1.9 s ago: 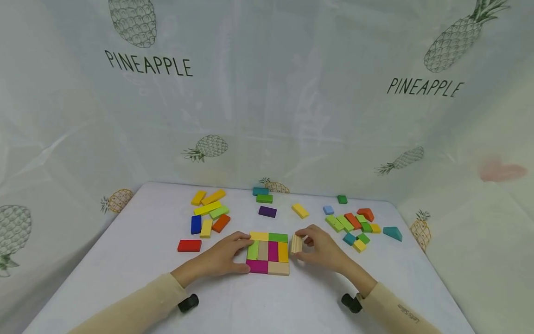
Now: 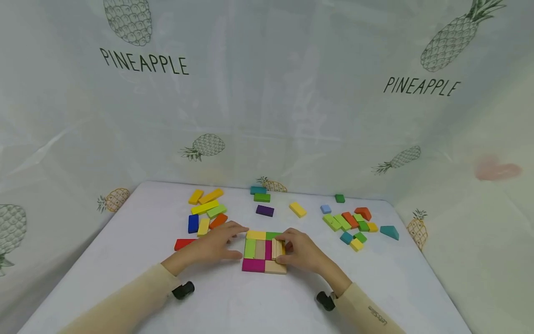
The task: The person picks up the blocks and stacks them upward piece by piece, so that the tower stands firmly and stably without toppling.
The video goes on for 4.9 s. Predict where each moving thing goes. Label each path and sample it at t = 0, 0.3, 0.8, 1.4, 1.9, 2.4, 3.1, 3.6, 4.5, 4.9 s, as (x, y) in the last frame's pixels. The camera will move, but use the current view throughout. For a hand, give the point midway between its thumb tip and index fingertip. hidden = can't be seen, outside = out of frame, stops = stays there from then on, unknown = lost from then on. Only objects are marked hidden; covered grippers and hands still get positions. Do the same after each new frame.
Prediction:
red-orange block: (219, 220) (219, 220) (219, 224) (229, 230) (251, 245) (254, 248) stops
left hand: (245, 245) (227, 226) (219, 227) (231, 235) (254, 250) (258, 252) (257, 252) (257, 250) (204, 207) (201, 210)

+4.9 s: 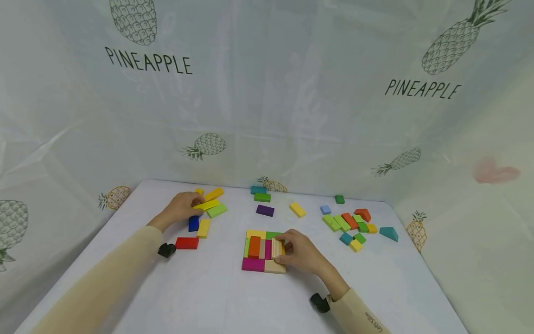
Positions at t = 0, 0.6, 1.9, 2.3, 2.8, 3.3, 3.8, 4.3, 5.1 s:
long bright yellow block: (206, 205) (206, 202) (262, 237) (265, 239) stops
left hand: (202, 209) (201, 206) (260, 240) (263, 242) (266, 242) (262, 241) (261, 247) stops

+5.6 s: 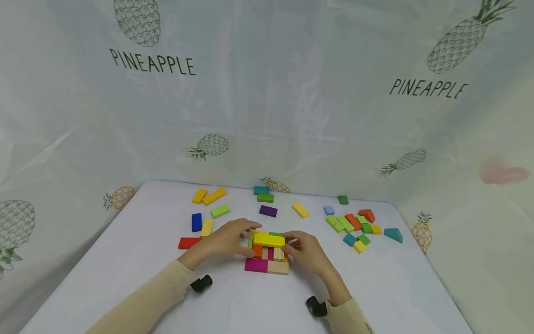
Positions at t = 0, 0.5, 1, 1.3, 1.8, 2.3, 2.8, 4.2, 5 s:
long golden yellow block: (214, 196) (214, 196) (214, 196) (214, 195) (215, 199) (230, 199) (257, 243) (270, 249) (269, 249)
left hand: (258, 243) (216, 212) (207, 202) (207, 203) (208, 206) (221, 206) (248, 247) (262, 249) (261, 249)

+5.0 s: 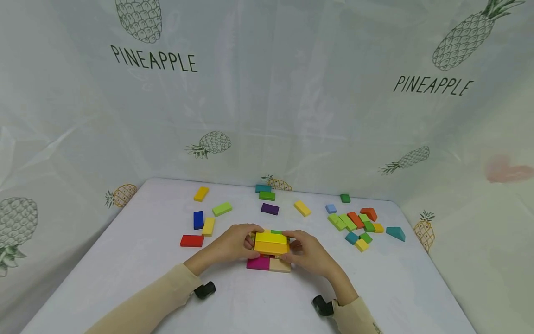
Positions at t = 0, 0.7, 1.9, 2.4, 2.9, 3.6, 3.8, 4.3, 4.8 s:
pale yellow block: (303, 208) (303, 208) (301, 208) (301, 208) (298, 219) (278, 240) stops
right hand: (282, 248) (281, 248) (305, 211) (300, 210) (298, 222) (276, 244) stops

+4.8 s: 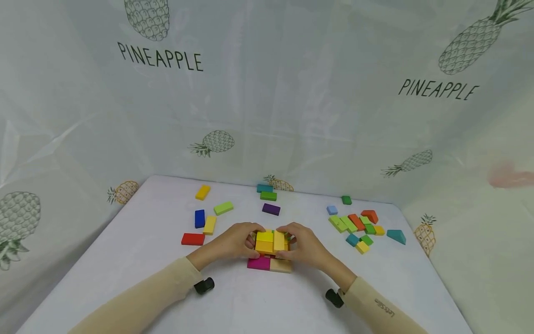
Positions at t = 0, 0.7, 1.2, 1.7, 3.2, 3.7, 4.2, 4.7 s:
light green block: (223, 208) (223, 208) (228, 209) (231, 210) (269, 240) stops
left hand: (263, 247) (230, 207) (229, 213) (232, 213) (270, 243) stops

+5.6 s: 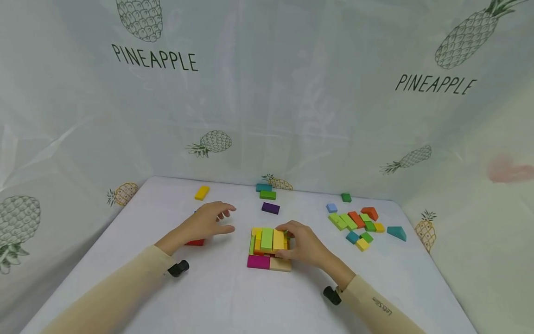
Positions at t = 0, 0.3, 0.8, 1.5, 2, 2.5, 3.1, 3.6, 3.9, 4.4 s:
pale yellow block: (209, 224) (210, 223) (219, 225) (247, 224) (269, 229) stops
left hand: (234, 223) (213, 226) (217, 227) (248, 228) (271, 233) stops
right hand: (276, 245) (276, 245) (276, 245) (275, 245) (277, 242) (278, 240) (278, 240) (278, 238) (278, 239) (280, 234)

